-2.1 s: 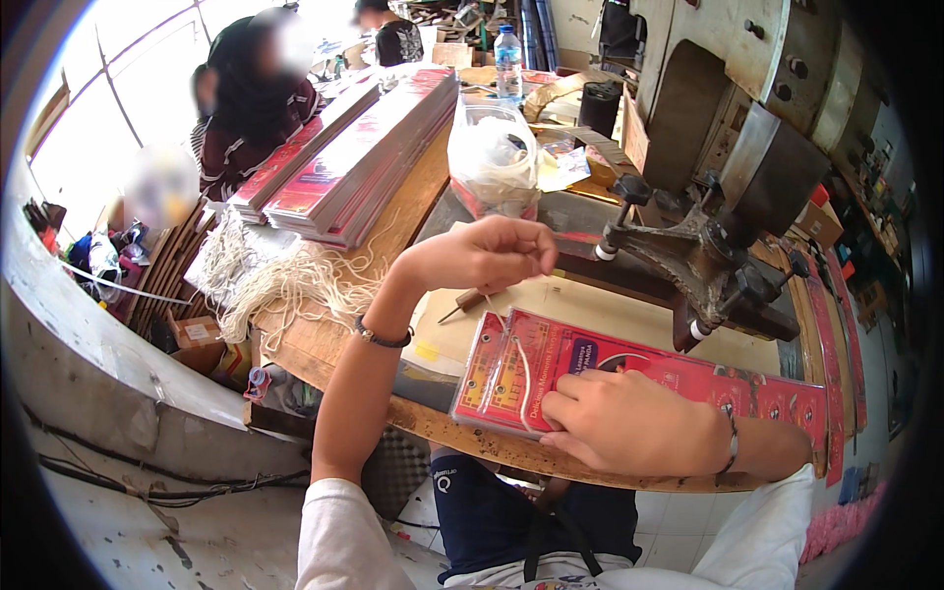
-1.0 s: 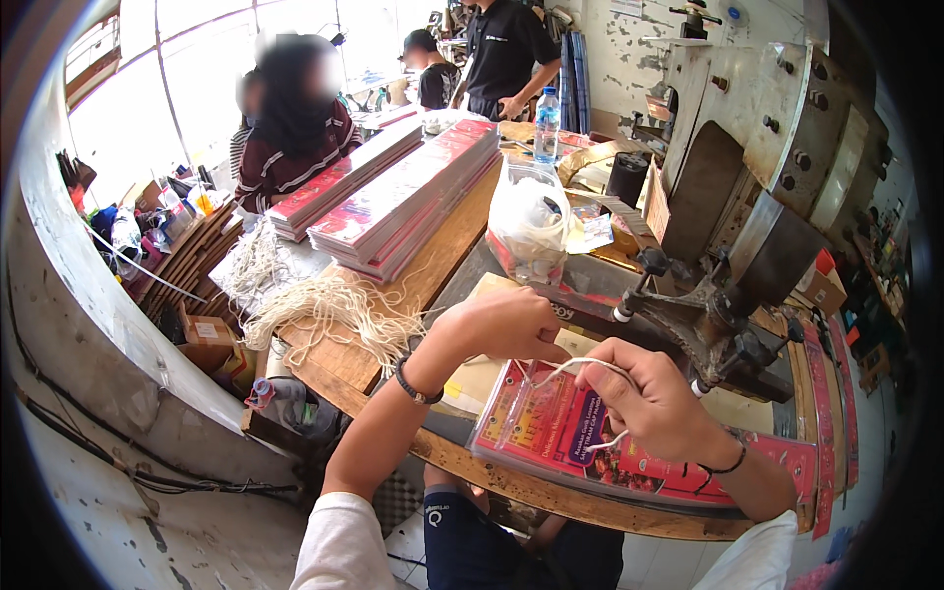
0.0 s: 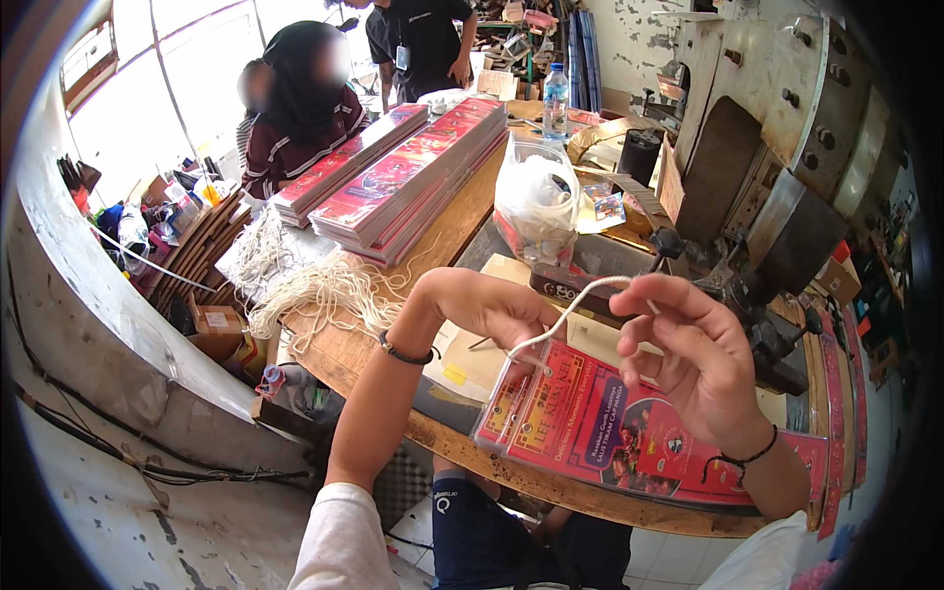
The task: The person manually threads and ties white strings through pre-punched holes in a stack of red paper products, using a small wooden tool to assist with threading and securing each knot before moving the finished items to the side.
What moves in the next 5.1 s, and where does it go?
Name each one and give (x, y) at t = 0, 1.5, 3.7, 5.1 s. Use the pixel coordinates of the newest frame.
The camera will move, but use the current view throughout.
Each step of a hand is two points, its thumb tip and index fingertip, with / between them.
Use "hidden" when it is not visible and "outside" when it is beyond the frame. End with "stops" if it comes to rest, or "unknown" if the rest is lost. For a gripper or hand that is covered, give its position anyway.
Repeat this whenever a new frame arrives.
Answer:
white string: (593, 285) (674, 318) (625, 341) (651, 344)
red printed hanger strip: (656, 440) (666, 443) (644, 440) (661, 415)
left hand: (532, 349)/(551, 358) (536, 375)/(541, 365) (526, 386)/(534, 355) (544, 385)/(539, 360)
right hand: (669, 309)/(629, 279) (749, 360)/(689, 357) (577, 369)/(572, 359) (559, 421)/(550, 405)

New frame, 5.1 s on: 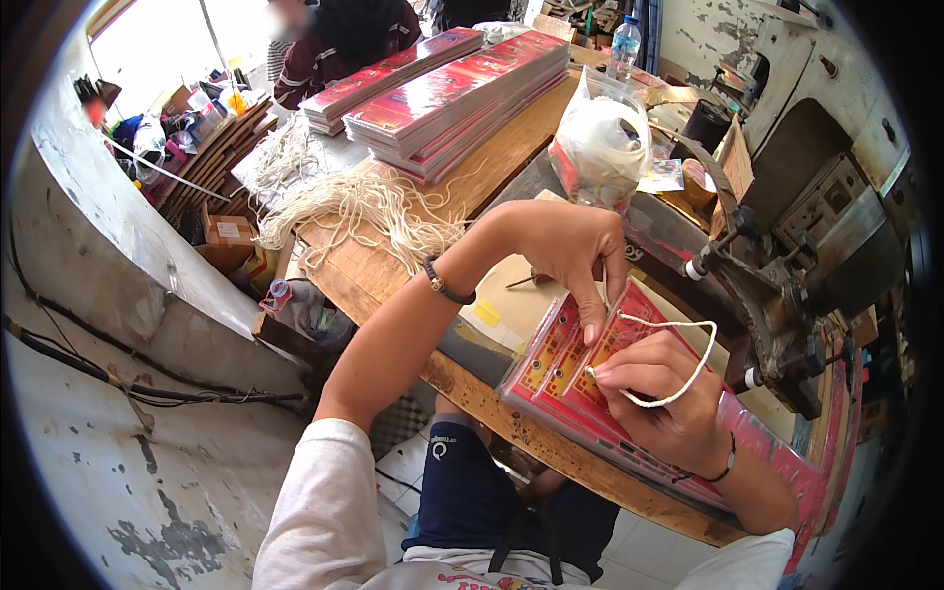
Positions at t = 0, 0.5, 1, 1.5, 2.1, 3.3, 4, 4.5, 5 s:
white string: (712, 326) (712, 331) (703, 348) (680, 323) (671, 298) (587, 331) (577, 324) (605, 306) (619, 320)
red printed hanger strip: (701, 406) (709, 412) (712, 413) (720, 414) (709, 418) (723, 418) (696, 435) (698, 432) (704, 439)
left hand: (587, 344)/(584, 316) (596, 346)/(596, 322) (593, 344)/(594, 312) (582, 317)/(583, 282) (553, 365)/(570, 344) (575, 348)/(572, 344) (598, 272)/(576, 278) (607, 214)/(629, 199) (616, 187)/(626, 212)
right hand: (602, 390)/(603, 372) (603, 385)/(599, 366) (591, 419)/(585, 374) (600, 402)/(599, 381) (599, 404)/(602, 380) (582, 376)/(596, 312) (612, 281)/(622, 277) (649, 263)/(653, 256) (683, 266)/(686, 254)

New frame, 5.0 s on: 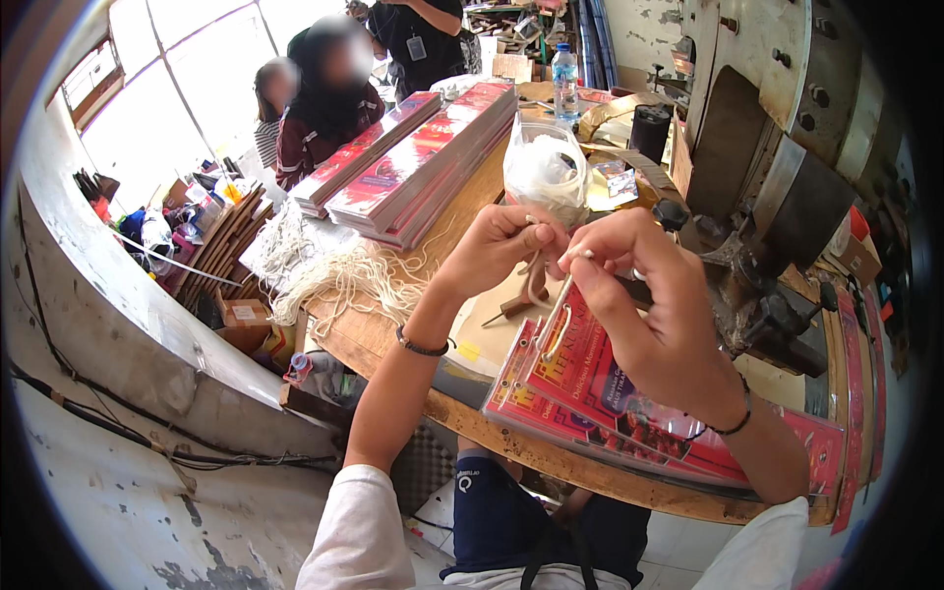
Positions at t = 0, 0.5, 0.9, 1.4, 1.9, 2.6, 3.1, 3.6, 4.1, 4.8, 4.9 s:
white string: (558, 332) (523, 365) (503, 407) (525, 351) (541, 327) (517, 317) (466, 337) (508, 352) (517, 386) (513, 368) (516, 353)
red printed hanger strip: (664, 420) (666, 425) (666, 445) (639, 426) (674, 408) (663, 417) (667, 432) (679, 451) (701, 469) stops
left hand: (543, 221)/(563, 238) (566, 281)/(566, 304) (562, 326)/(568, 328) (561, 252)/(570, 270) (554, 268)/(566, 276) (507, 307)/(509, 308) (387, 272)/(408, 266) (515, 341)/(520, 350) (537, 355)/(546, 349) (508, 355)/(518, 350) (507, 359)/(517, 351)
right hand: (577, 277)/(581, 266) (529, 342)/(526, 334) (507, 382)/(506, 368) (545, 303)/(548, 287) (571, 266)/(569, 255) (547, 341)/(548, 306) (550, 423)/(532, 326) (531, 346)/(515, 300) (544, 355)/(533, 335) (561, 357)/(536, 338) (562, 347)/(539, 321)

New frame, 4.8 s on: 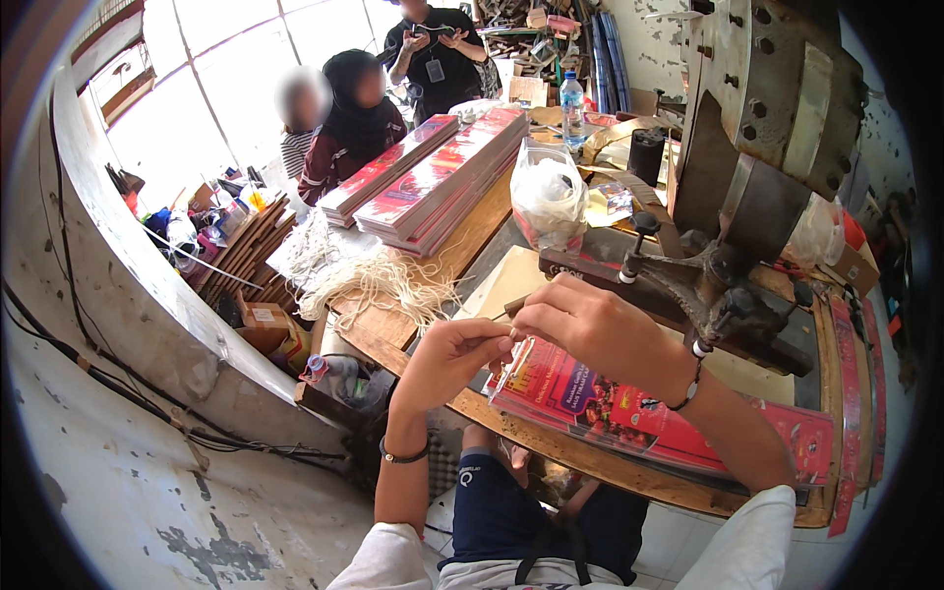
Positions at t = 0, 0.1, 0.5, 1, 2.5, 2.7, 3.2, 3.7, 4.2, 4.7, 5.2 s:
white string: (510, 351) (513, 338) (507, 330) (498, 350) (511, 348) (515, 334) (501, 349) (505, 341) (507, 338) (493, 343) (499, 343)
left hand: (507, 342)/(516, 339) (505, 345)/(515, 339) (506, 350)/(513, 338) (502, 349)/(498, 336) (497, 344)/(509, 338) (506, 360)/(516, 350) (508, 352)/(505, 328) (504, 338)/(493, 330) (505, 342)/(503, 325) (493, 345)/(496, 330) (498, 343)/(499, 332)
right hand: (550, 341)/(528, 323) (550, 332)/(530, 307) (532, 318)/(531, 304) (520, 348)/(514, 334) (525, 334)/(524, 321) (531, 313)/(533, 301) (521, 342)/(518, 332) (520, 344)/(524, 334) (515, 349)/(516, 333) (513, 351)/(495, 337) (517, 340)/(509, 329)

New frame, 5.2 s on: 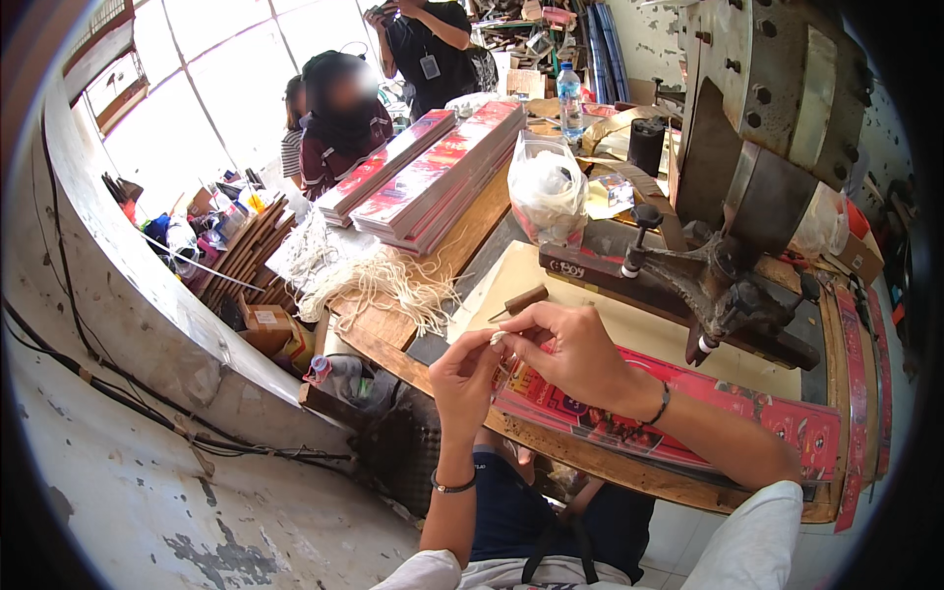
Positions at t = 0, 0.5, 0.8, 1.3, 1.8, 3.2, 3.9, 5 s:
white string: (499, 342) (509, 349) (508, 351) (503, 357) (505, 358) (477, 345) (474, 342) (493, 329)
left hand: (497, 342)/(498, 331) (504, 352)/(501, 344) (502, 353)/(499, 344) (498, 346)/(495, 329) (494, 342)/(495, 332) (456, 331)/(457, 325) (463, 335)/(462, 331) (530, 392)/(518, 326)
right hand: (517, 340)/(508, 328) (515, 342)/(520, 329) (514, 348)/(518, 332) (512, 348)/(510, 335) (513, 344)/(511, 330) (488, 352)/(484, 353) (484, 348)/(483, 351) (496, 339)/(495, 320)

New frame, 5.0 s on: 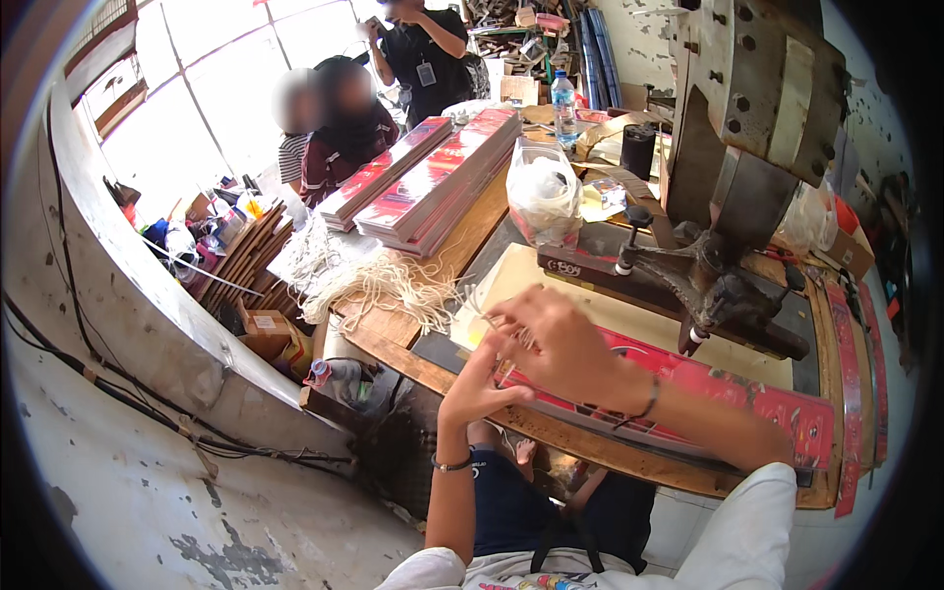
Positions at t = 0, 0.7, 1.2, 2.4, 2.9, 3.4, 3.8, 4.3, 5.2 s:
white string: (494, 324) (546, 368) (541, 368) (537, 370) (530, 360) hidden hidden hidden hidden
red printed hanger strip: (661, 376) (658, 387) (664, 383) (656, 392) (669, 385) hidden hidden (860, 393) (835, 374)
stack of red printed strips: (649, 413) (653, 410) (660, 407) (655, 415) (656, 426) (682, 407) stops
left hand: (529, 386)/(516, 324) (539, 381)/(538, 325) (536, 381)/(526, 314) (541, 389)/(524, 307) (529, 379)/(535, 347) (523, 368)/(537, 350) (518, 365)/(531, 350) (510, 361)/(520, 351) (521, 378)/(514, 317)
right hand: (497, 334)/(495, 317) (717, 466)/(728, 385) (717, 454)/(740, 384) (716, 376)/(736, 362) (742, 386)/(772, 386) unknown

